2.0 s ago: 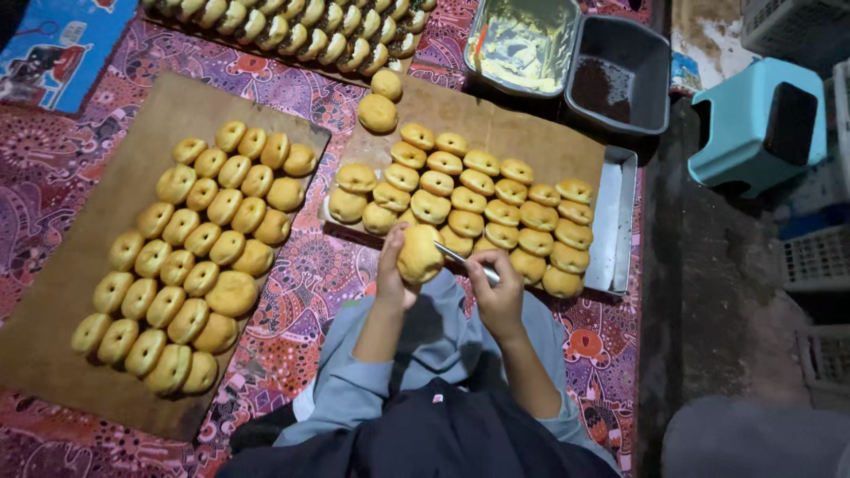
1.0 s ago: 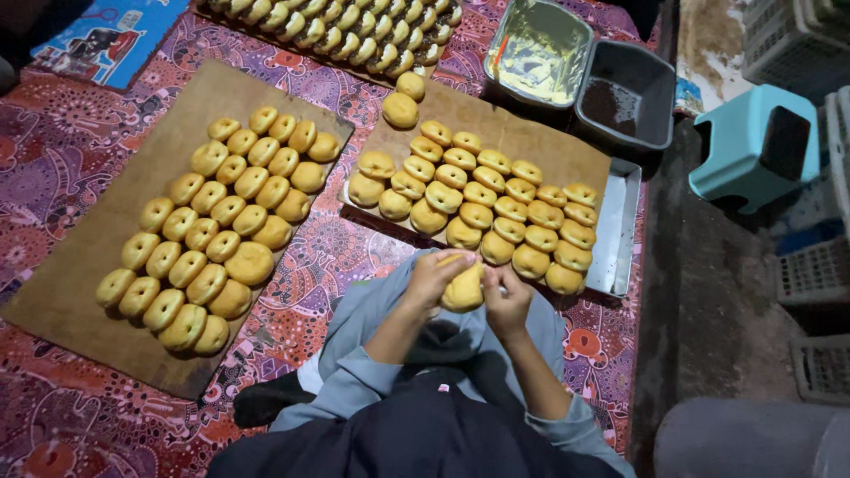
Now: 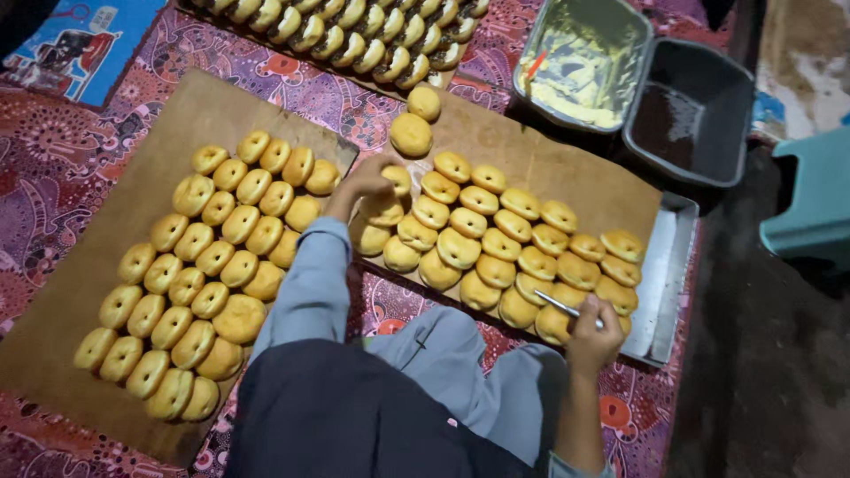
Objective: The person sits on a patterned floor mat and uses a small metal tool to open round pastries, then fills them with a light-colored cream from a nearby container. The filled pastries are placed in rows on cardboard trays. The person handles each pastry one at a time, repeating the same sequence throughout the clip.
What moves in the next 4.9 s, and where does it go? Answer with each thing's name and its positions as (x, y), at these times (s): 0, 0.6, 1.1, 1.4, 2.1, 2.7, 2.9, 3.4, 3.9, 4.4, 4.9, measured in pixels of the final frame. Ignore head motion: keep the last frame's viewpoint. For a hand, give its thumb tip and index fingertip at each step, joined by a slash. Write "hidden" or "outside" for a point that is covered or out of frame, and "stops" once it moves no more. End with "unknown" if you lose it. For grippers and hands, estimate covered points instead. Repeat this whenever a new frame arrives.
small metal knife: (566, 309) (570, 320) (468, 274) (463, 330) (486, 370) (417, 448) (432, 443) (474, 402) (492, 376) (480, 378) (485, 383)
large round golden bun: (410, 134) (415, 121) (402, 240) (393, 319) (402, 370) (350, 426) (364, 437) (395, 426) (427, 400) (412, 410) (425, 423)
left hand: (393, 189)/(404, 169) (421, 130)/(394, 111) (377, 227)/(386, 207) (380, 293)/(380, 253) (407, 336)/(402, 292) (331, 375)/(352, 315) (365, 387)/(367, 325) (402, 381)/(384, 329) (433, 375)/(414, 334) (411, 362)/(411, 333) (430, 373)/(430, 349)
right hand: (591, 298)/(581, 309) (593, 312)/(582, 317) (478, 278)/(479, 276) (476, 330)/(480, 332) (501, 365)/(507, 367) (429, 460)/(440, 454) (434, 450)/(444, 443) (461, 401)/(477, 394) (474, 374)/(485, 364) (483, 370)/(487, 375) (481, 365)/(475, 374)

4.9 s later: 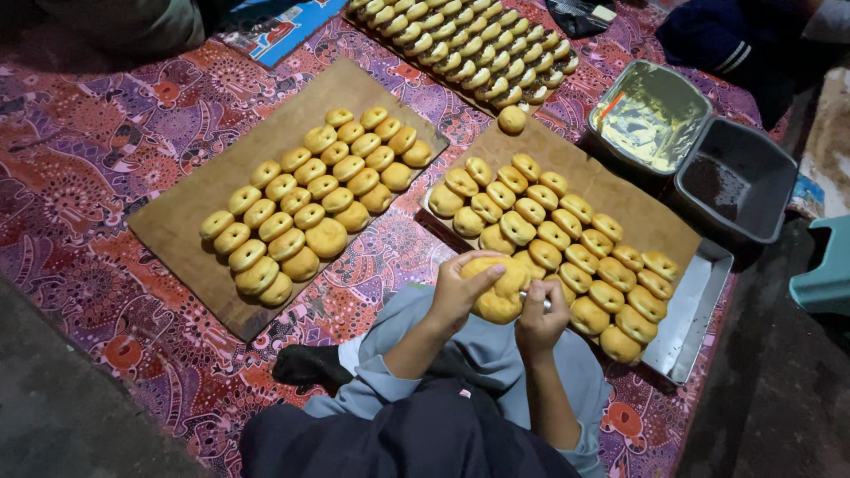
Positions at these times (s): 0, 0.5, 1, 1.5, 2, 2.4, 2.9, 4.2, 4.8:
small metal knife: (538, 300) (535, 305) (533, 304) (531, 308) (536, 309) (534, 311) (539, 309) (539, 314) (560, 312)
large round golden bun: (497, 288) (494, 293) (489, 293) (494, 298) (499, 297) (496, 299) (504, 300) (498, 299) (447, 264)
left hand: (501, 268)/(502, 257) (503, 273)/(505, 265) (495, 273)/(498, 263) (504, 278)/(504, 271) (507, 277)/(511, 268) (508, 281)/(509, 272) (507, 291)/(514, 270) (505, 287)/(507, 272) (432, 237)/(449, 228)
right hand: (538, 281)/(529, 295) (526, 284)/(520, 298) (545, 289)/(532, 298) (525, 290)/(519, 298) (548, 294)/(535, 305) (529, 293)/(522, 297) (544, 292)/(533, 304) (531, 295)/(523, 299) (593, 304)/(582, 316)

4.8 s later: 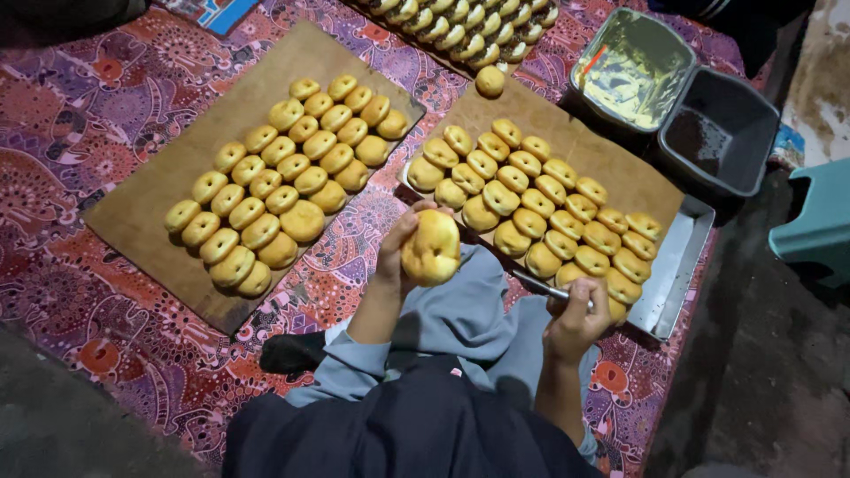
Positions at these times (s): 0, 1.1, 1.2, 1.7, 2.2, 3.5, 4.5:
small metal knife: (550, 289) (505, 286) (513, 287) (521, 291) (509, 243) hidden (514, 251)
large round golden bun: (430, 247) (473, 268) (474, 266) (488, 274) (482, 244) hidden (462, 119)
small round golden bun: (490, 81) (490, 81) (490, 81) (490, 81) (490, 81) (495, 79) (479, 207)
left hand: (413, 220)/(431, 208) (468, 249)/(482, 239) (468, 246)/(481, 235) (484, 253)/(493, 244) (484, 282)/(481, 219) (499, 92)/(486, 65) (467, 196)/(470, 180)
right hand: (583, 279)/(572, 292) (486, 278)/(495, 279) (497, 277)/(504, 278) (506, 279)/(510, 282) (512, 235)/(516, 239) (495, 275)/(496, 278) (523, 250)/(521, 259)

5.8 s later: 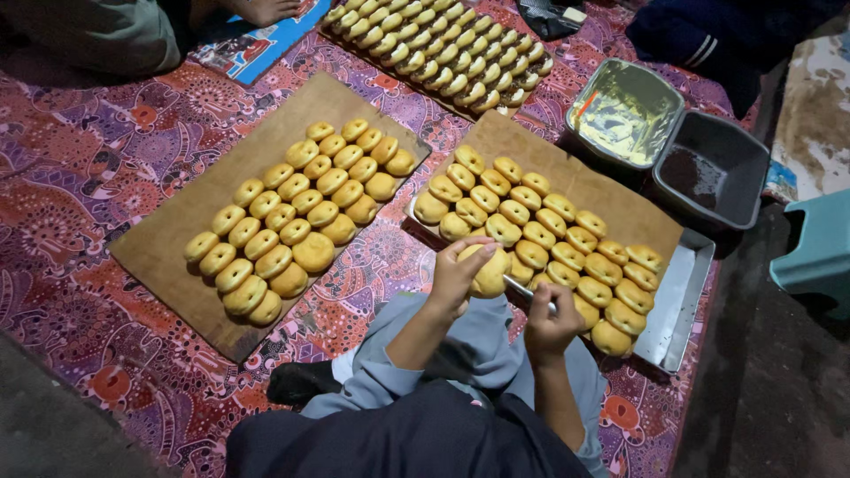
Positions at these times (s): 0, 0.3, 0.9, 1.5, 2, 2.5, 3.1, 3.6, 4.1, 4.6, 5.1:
small metal knife: (527, 292) (528, 300) (536, 305) (535, 310) (541, 314) (538, 306) (537, 312) (541, 313) (542, 313) (531, 317) (534, 317)
small round golden bun: (486, 270) (495, 276) (496, 294) (498, 293) (508, 292) (499, 289) (502, 297) (504, 296) (510, 298) (507, 293) (513, 299)
left hand: (490, 250)/(492, 243) (502, 257)/(503, 252) (512, 278)/(513, 274) (514, 275)/(516, 270) (515, 273)/(516, 265) (502, 269)/(506, 264) (508, 274)/(512, 271) (509, 275)/(513, 270) (512, 278)/(517, 272) (499, 271)/(503, 267) (507, 277)/(510, 272)
right hand: (544, 284)/(542, 292) (534, 284)/(531, 291) (529, 283)/(528, 300) (529, 286)/(524, 304) (543, 291)/(536, 297) (530, 283)/(526, 295) (529, 286)/(524, 299) (536, 289)/(529, 301) (536, 289)/(530, 301) (540, 298)/(529, 310) (538, 297)/(528, 308)

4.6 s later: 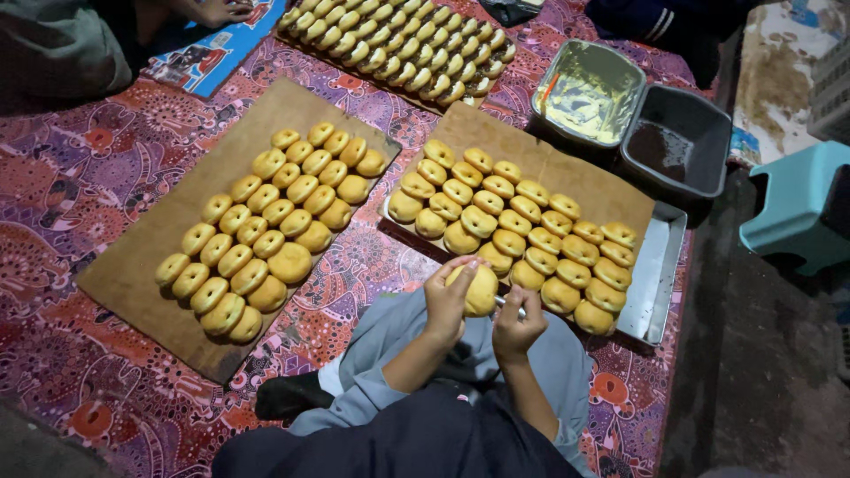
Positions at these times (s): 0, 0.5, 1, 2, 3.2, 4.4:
small metal knife: (510, 307) (513, 306) (511, 310) (528, 311) (580, 309) (563, 351)
small round golden bun: (475, 288) (480, 294) (474, 298) (492, 298) (463, 252) (455, 143)
left hand: (473, 263)/(477, 259) (481, 269)/(484, 264) (482, 276)/(484, 271) (502, 278)/(505, 273) (468, 274)/(472, 236) (453, 146)/(452, 117)
right hand: (516, 287)/(507, 299) (515, 286)/(507, 297) (500, 288)/(496, 297) (522, 288)/(517, 297) (571, 288)/(566, 294) (561, 328)/(561, 335)

